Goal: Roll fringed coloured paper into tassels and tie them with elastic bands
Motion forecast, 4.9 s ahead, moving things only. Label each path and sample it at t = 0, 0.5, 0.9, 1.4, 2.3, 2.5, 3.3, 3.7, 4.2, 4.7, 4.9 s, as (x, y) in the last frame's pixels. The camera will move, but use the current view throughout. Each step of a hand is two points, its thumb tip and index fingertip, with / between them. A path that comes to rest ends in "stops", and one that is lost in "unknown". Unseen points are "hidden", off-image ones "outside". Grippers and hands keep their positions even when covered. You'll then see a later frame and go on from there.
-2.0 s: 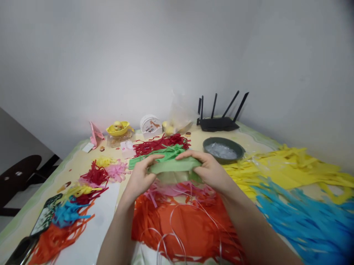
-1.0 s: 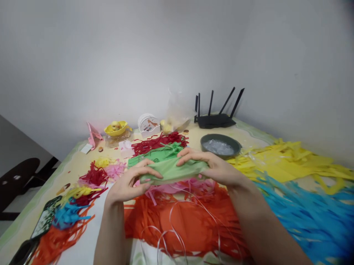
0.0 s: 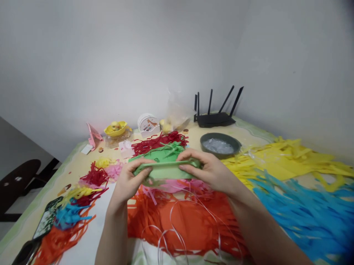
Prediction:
green fringed paper tassel: (166, 169) (166, 167) (167, 166) (167, 163) (166, 163) (166, 163) (170, 168) (166, 166) (164, 168) (146, 172) (145, 172)
left hand: (152, 168)/(155, 165) (154, 174)/(153, 181) (155, 168)/(153, 169) (148, 168)/(152, 170) (152, 165)/(155, 162) (151, 166)/(152, 168) (163, 167)/(170, 167) (159, 164)/(164, 160) (163, 157)/(164, 156) (138, 149)/(138, 150) (140, 150)/(138, 150)
right hand: (182, 166)/(179, 165) (188, 163)/(184, 169) (181, 163)/(179, 164) (183, 163)/(181, 166) (182, 161)/(177, 160) (182, 162)/(180, 164) (175, 162)/(171, 173) (167, 168)/(166, 172) (161, 161)/(160, 159) (207, 144)/(209, 140) unknown

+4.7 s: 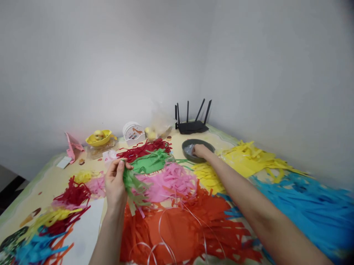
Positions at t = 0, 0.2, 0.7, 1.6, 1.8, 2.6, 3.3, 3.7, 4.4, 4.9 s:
green fringed paper tassel: (133, 185) (132, 184) (140, 186) (148, 190) (147, 188) (144, 181) (145, 183) (146, 184) (145, 192) (150, 199)
left hand: (124, 161)/(124, 161) (126, 161)/(124, 161) (143, 167)/(141, 167) (153, 171)/(150, 169) (152, 171)/(150, 171) (152, 173)/(151, 173) (153, 176)/(155, 178) (154, 178)/(156, 180) (156, 180)/(158, 178) (160, 181)/(157, 176)

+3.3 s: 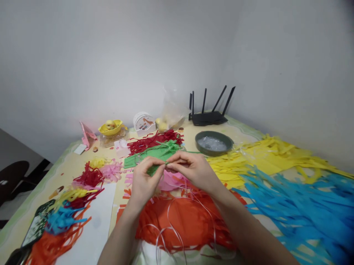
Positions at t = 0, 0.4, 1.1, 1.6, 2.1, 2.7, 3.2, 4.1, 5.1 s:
green fringed paper tassel: (155, 171) (156, 172) (155, 179) (161, 186) (156, 184) (98, 160) (104, 159) stops
green fringed paper tassel: hidden hidden hidden hidden hidden hidden hidden (164, 151) (125, 142)
left hand: (164, 165)/(166, 167) (165, 167)/(167, 169) (167, 169)/(169, 167) (171, 170)/(168, 165) (162, 165)/(161, 166) (118, 149)/(119, 145) (166, 161)/(164, 158) (165, 157)/(163, 156) (117, 128)/(114, 127)
right hand: (167, 165)/(167, 165) (168, 166)/(167, 167) (168, 168)/(168, 167) (171, 165)/(168, 166) (172, 158)/(170, 159) (165, 161)/(166, 158) (169, 159)/(169, 155) (169, 156)/(169, 154) (158, 151)/(159, 147)

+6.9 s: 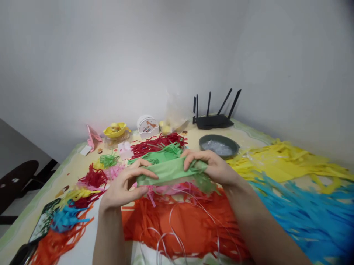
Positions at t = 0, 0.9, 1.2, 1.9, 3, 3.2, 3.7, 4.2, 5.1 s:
left hand: (150, 186)/(156, 180) (149, 171)/(154, 169) (147, 175)/(151, 179) (154, 169)/(152, 169) (153, 168)/(155, 166) (152, 168)/(155, 167) (157, 174)/(159, 176) (160, 170)/(163, 171) (166, 162)/(167, 158)
right hand: (189, 167)/(185, 173) (185, 165)/(182, 165) (189, 165)/(185, 172) (185, 165)/(181, 165) (184, 163)/(181, 163) (185, 165)/(179, 165) (184, 171)/(176, 174) (183, 169)/(171, 160) (168, 163)/(168, 163)

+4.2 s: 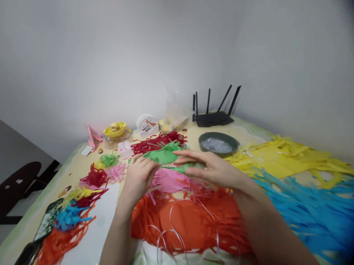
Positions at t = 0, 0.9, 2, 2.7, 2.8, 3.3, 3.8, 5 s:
green fringed paper tassel: (169, 168) (167, 165) (147, 171) (149, 173) (150, 173) (159, 177) (155, 179) (155, 177)
left hand: (158, 169)/(161, 170) (164, 161)/(165, 157) (144, 153)/(141, 152) (147, 154)/(145, 153) (149, 155)/(146, 153) (170, 172)/(170, 173) (165, 173)/(167, 176) (164, 170)/(165, 173)
right hand: (180, 168)/(169, 159) (166, 162)/(166, 162) (209, 147)/(210, 143) (211, 135)/(212, 139) (206, 132)/(210, 138) (175, 166)/(175, 169) (165, 166)/(168, 169) (165, 167)/(166, 167)

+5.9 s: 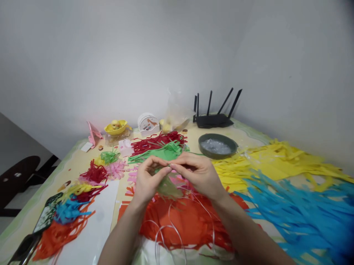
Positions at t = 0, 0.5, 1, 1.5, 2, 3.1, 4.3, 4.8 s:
green fringed paper tassel: (166, 184) (169, 182) (87, 192) (93, 198) (93, 197) (97, 199) (68, 221) (92, 206)
yellow paper tassel: (99, 162) (99, 162) (99, 162) (99, 162) (99, 165) (93, 183) (62, 210) (87, 200)
yellow paper tassel: (76, 190) (76, 190) (76, 190) (76, 190) (76, 190) (76, 190) (89, 173) (91, 192)
pink paper tassel: hidden hidden hidden hidden hidden (73, 184) (73, 184) (91, 163)
left hand: (172, 168)/(167, 166) (172, 171)/(171, 169) (75, 176)/(77, 174) (86, 177)/(91, 176) (81, 180)/(86, 178) (92, 177)/(95, 172) (56, 190)/(61, 187) (85, 183)/(86, 183)
right hand: (173, 165)/(170, 167) (176, 163)/(174, 167) (119, 167)/(121, 169) (111, 158)/(113, 154) (107, 163)/(109, 160) (100, 166)/(102, 169) (103, 171)/(105, 167) (100, 150)/(103, 148)

